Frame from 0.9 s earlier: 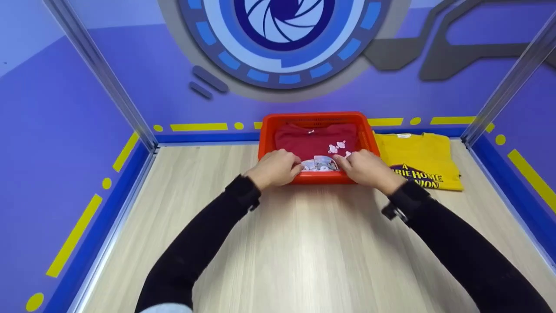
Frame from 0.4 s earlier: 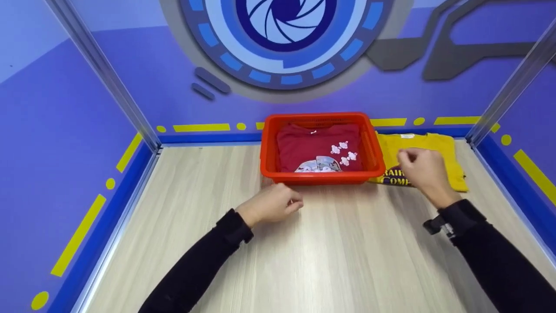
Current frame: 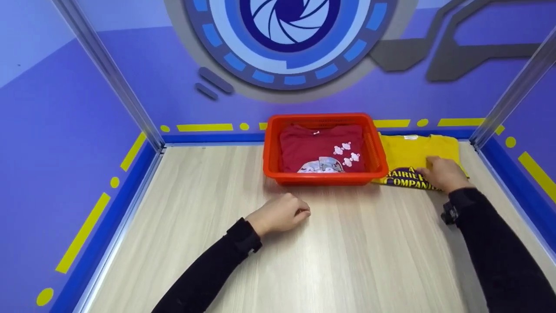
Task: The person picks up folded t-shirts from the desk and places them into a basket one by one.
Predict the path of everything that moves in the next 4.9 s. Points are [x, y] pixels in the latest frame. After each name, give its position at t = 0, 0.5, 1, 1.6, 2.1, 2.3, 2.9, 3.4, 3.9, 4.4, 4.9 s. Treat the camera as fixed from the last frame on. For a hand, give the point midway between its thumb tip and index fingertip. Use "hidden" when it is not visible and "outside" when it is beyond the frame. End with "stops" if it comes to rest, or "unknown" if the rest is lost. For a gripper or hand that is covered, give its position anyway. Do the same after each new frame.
yellow folded t-shirt: [420, 161] [421, 171] [427, 196] [427, 207] [421, 219] [417, 222] [376, 221] [337, 219] [320, 219] [322, 220] [322, 224]
left hand: [310, 219] [309, 219] [352, 222] [399, 220] [390, 238] [384, 244] [348, 238] [310, 233] [298, 229] [300, 219] [291, 211]
right hand: [424, 165] [429, 178] [435, 202] [436, 220] [430, 234] [426, 238] [388, 235] [350, 232] [333, 228] [349, 221] [353, 212]

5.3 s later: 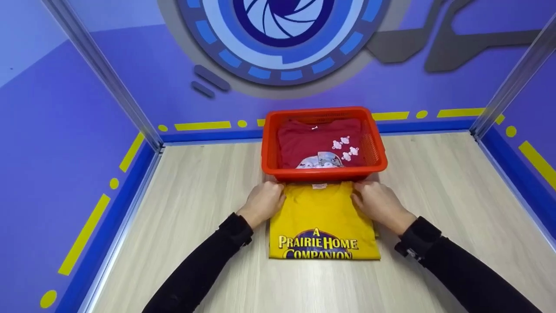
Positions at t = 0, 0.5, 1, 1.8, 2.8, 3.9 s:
yellow folded t-shirt: [321, 219] [321, 220] [323, 220] [326, 208] [328, 157] [325, 154]
left hand: [286, 197] [288, 197] [288, 197] [290, 186] [293, 136] [289, 139]
right hand: [355, 197] [353, 194] [353, 195] [367, 178] [376, 129] [360, 133]

